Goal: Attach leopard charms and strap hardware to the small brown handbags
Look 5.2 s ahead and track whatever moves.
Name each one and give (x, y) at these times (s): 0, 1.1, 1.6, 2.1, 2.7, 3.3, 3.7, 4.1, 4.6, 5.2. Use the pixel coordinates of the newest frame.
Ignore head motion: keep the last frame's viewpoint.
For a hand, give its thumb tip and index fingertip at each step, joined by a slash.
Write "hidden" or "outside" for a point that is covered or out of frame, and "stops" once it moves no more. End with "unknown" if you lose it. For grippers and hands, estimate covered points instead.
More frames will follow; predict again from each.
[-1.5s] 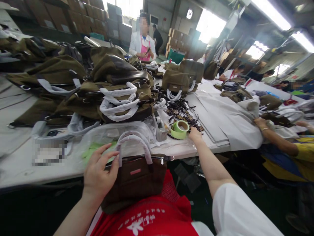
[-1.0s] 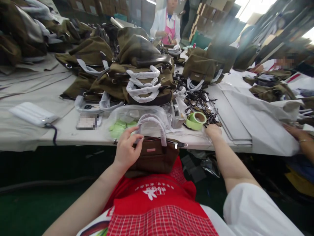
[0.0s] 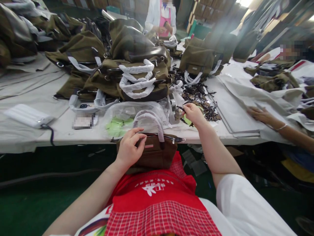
leopard charm: (184, 111) (154, 150) (155, 147) (158, 156) (158, 152) (163, 152) (168, 150) (165, 147) (166, 150) (163, 154)
left hand: (144, 138)/(146, 138) (153, 156)/(153, 152) (153, 148)/(153, 136) (157, 146)/(159, 142) (157, 149)/(158, 153) (160, 140)/(159, 140) (162, 124)/(160, 124) (162, 130)/(160, 135) (164, 139)/(165, 140) (161, 143)/(162, 143)
right hand: (182, 105)/(183, 108) (161, 143)/(158, 144) (158, 147)/(157, 147) (162, 146)/(161, 153) (162, 149)/(160, 155) (164, 143)/(166, 152) (164, 142)/(166, 147) (160, 139)/(162, 143) (163, 139)/(166, 142) (161, 141)/(163, 144)

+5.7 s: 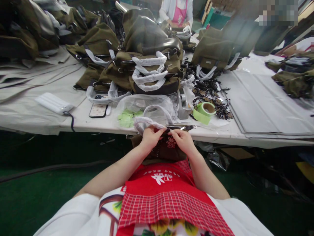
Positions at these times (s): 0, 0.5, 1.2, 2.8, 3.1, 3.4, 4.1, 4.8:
small brown handbag with white-wrapped handles: (162, 144) (158, 142) (155, 148) (163, 152) (159, 152) (159, 151) (162, 152) (159, 148)
leopard charm: (171, 142) (171, 145) (171, 149) hidden hidden hidden hidden hidden
left hand: (166, 128)/(163, 129) (172, 153)/(175, 139) (143, 142)/(138, 136) unknown
right hand: (171, 132)/(170, 136) (177, 135)/(179, 124) (173, 142)/(176, 138) (185, 149)/(182, 151) (186, 179)/(188, 185) (185, 180)/(184, 183) (161, 152)/(154, 153) (155, 167)/(153, 166)

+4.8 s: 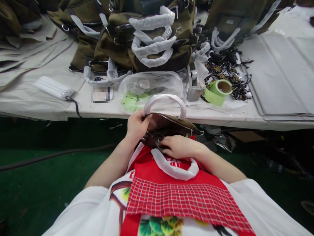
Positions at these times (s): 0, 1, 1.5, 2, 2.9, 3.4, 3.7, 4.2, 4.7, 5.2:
small brown handbag with white-wrapped handles: (168, 132) (159, 129) (150, 131) (152, 131) (156, 134) (154, 135) (152, 134) stops
left hand: (151, 115)/(150, 118) (154, 129)/(154, 124) (147, 138)/(148, 137) unknown
right hand: (164, 151)/(161, 149) (160, 138)/(156, 136) (148, 121)/(146, 123) (154, 127)/(149, 129) (153, 125)/(160, 131) (155, 121)/(164, 126) (155, 120)/(164, 127) (150, 125)/(158, 133) (154, 123)/(163, 130) (155, 122)/(162, 130)

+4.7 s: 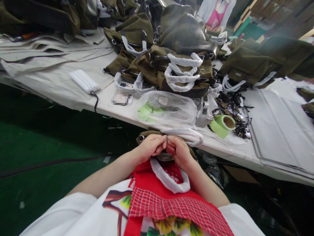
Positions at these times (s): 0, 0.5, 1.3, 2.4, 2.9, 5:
left hand: (169, 137)/(164, 148) (167, 143)/(167, 149) (168, 142)/(165, 148) (165, 128)/(153, 140) (167, 138)/(161, 146) (217, 100)/(219, 96)
right hand: (168, 138)/(174, 147) (170, 137)/(174, 147) (169, 137)/(167, 146) (174, 137)/(180, 147) (169, 138)/(170, 143) unknown

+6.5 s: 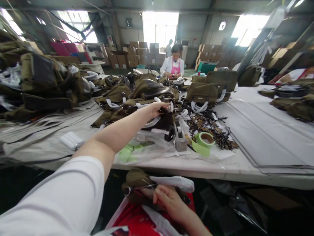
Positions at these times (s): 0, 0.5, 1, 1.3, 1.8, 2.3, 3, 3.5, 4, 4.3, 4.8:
small brown handbag with white-wrapped handles: (152, 189) (146, 188) (142, 193) (146, 201) (150, 203) (142, 193) (137, 196) (138, 192) (139, 191) (138, 191) (137, 192)
coiled dark strap with metal clasps: (167, 108) (152, 136) (154, 151) (152, 156) (152, 157) (140, 153) stops
coiled dark strap with metal clasps: (170, 134) (174, 144) stops
left hand: (171, 105)/(168, 105) (152, 133)/(151, 138) (162, 141)/(163, 133) (167, 179)/(160, 184) (173, 172)/(173, 180) (144, 172)/(144, 168) (133, 189)/(138, 170) (135, 192)/(141, 173) (135, 192)/(141, 175) (135, 190)/(140, 181) (136, 190)/(139, 184)
right hand: (158, 189)/(156, 203) (155, 190)/(155, 203) (147, 194)/(148, 208) (147, 200)/(148, 215) (148, 204)/(149, 218) (152, 186)/(153, 198) (146, 195)/(148, 208) (144, 198)/(146, 211) (144, 204)/(147, 215) (144, 203)/(147, 216) (142, 202)/(144, 216)

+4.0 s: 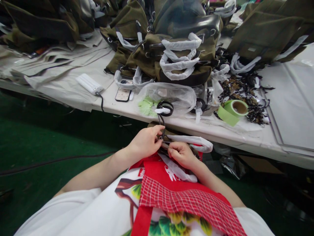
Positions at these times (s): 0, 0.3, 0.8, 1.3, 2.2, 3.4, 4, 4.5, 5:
small brown handbag with white-wrapped handles: (164, 141) (164, 141) (164, 141) (164, 141) (167, 143) (165, 142) (166, 141) (165, 142) (169, 135)
coiled dark strap with metal clasps: (164, 109) (164, 110) (164, 110) (163, 110) (164, 112) (164, 112) (163, 112) (165, 112) (175, 112)
left hand: (160, 141)/(165, 129) (160, 139)/(163, 133) (161, 140)/(163, 135) (161, 140)/(161, 139) (170, 142)/(171, 144) (172, 145)/(169, 150) (162, 122)/(162, 122) (162, 115)/(158, 114) (162, 124)/(165, 108)
right hand: (169, 151)/(172, 158) (171, 151)/(173, 160) (170, 150)/(171, 160) (166, 146)/(167, 152) (174, 143)/(168, 139) (171, 148)/(169, 131) (171, 145)/(168, 133) (184, 158)/(177, 152) (183, 148)/(177, 144)

